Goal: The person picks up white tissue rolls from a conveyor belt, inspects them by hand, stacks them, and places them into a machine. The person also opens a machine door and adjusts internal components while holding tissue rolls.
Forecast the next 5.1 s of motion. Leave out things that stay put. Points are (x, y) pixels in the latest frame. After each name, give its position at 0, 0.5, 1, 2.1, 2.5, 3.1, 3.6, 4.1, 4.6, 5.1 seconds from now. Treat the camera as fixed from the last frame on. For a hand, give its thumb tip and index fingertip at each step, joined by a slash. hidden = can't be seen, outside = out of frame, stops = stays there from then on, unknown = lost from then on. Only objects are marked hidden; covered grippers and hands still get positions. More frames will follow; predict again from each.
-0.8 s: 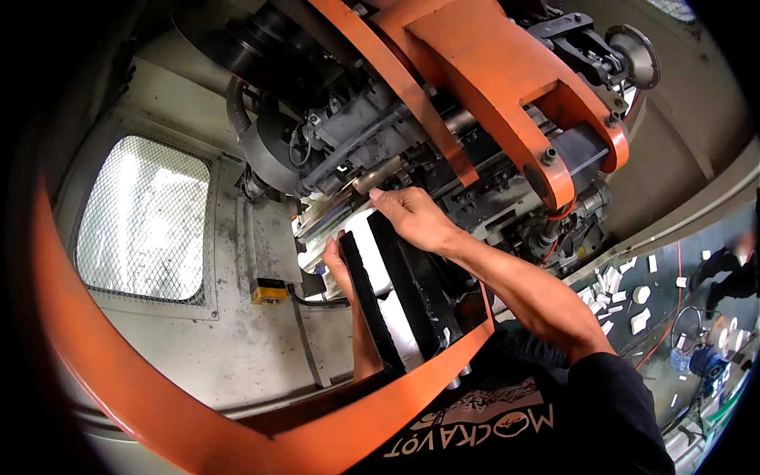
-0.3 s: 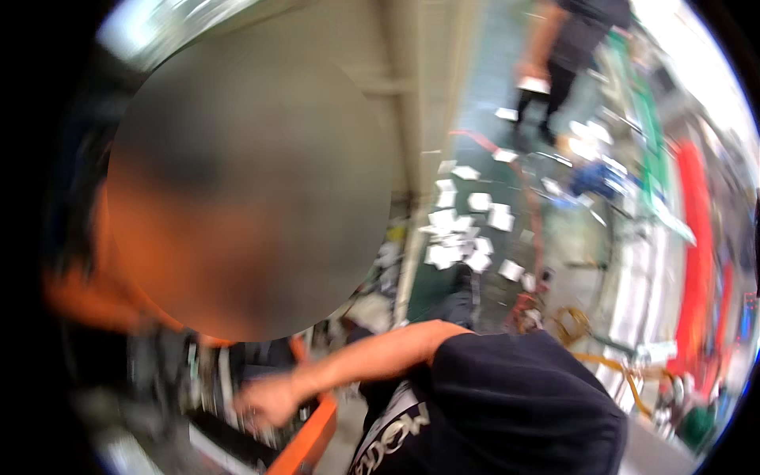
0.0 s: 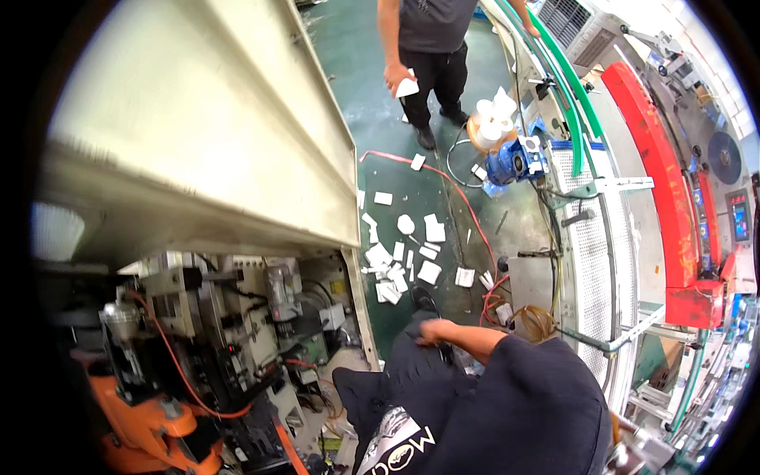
white tissue roll: (503, 108) (503, 108) (496, 112) (300, 400) (286, 439) (287, 456) (301, 454) (308, 456) (270, 467) (244, 472)
left hand: (259, 398)/(265, 391) (314, 343)/(320, 341) (373, 356)/(379, 358) (313, 427)/(302, 424) outside/(299, 471) (288, 474)/outside (298, 462)/(296, 458) (298, 473)/(289, 461) outside outside/(236, 466)
right hand: (412, 340)/(423, 334) (476, 192)/(488, 180) (496, 119)/(506, 97) (321, 423)/(287, 405) (292, 452)/(278, 449) (295, 470)/(270, 453) (314, 473)/(274, 455) (322, 472)/(296, 461) (300, 459)/(294, 447) outside/(235, 464)

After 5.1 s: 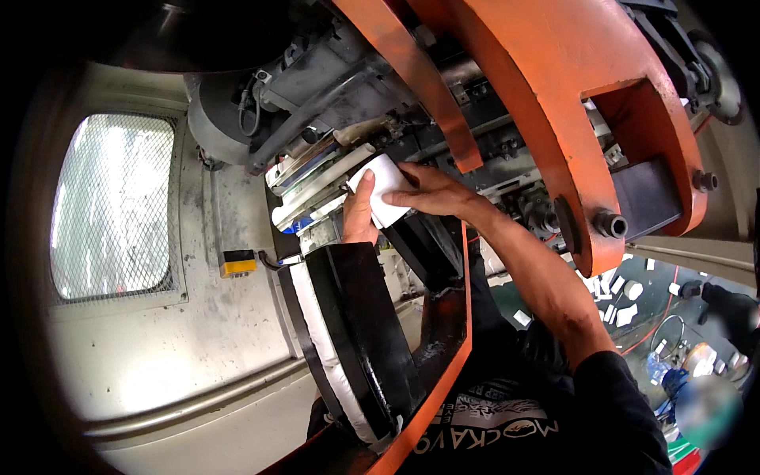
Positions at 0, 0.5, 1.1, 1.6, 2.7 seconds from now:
left hand: (368, 170)/(381, 169) (370, 176)/(374, 172) (385, 215)/(389, 190) (378, 216)/(375, 189) (384, 189)/(379, 181)
right hand: (386, 198)/(392, 172) (391, 219)/(405, 191) (402, 220)/(403, 190) (406, 218)/(409, 191) (403, 193)/(411, 195)

